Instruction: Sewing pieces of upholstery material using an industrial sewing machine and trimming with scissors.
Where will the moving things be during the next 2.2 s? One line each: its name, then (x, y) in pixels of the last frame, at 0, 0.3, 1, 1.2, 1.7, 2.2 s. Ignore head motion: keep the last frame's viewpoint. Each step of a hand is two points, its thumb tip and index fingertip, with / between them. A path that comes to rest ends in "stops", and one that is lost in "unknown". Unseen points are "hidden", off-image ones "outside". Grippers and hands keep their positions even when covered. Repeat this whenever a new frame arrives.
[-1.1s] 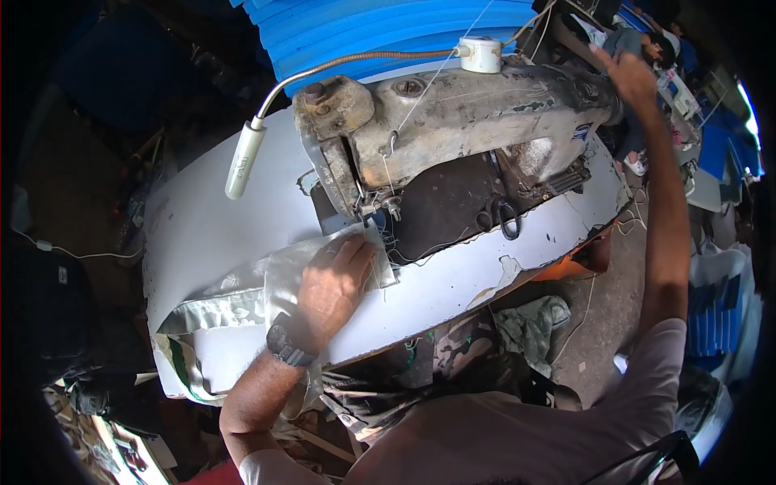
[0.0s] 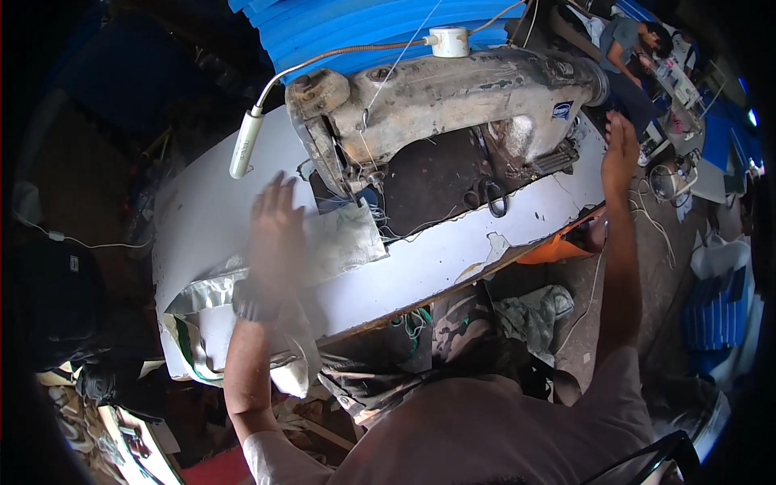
translucent plastic sheet: (310, 257) (310, 244) stops
left hand: (301, 211)/(302, 196) (350, 269)/(356, 252) (345, 271)/(350, 255) (350, 272)/(354, 254) (345, 260)/(347, 253) (316, 233)/(316, 222)
right hand: (609, 120)/(600, 117) (461, 238)/(458, 231) (407, 257)/(396, 250) (404, 251)/(383, 246) (400, 247)/(394, 241) (381, 233)/(376, 223)

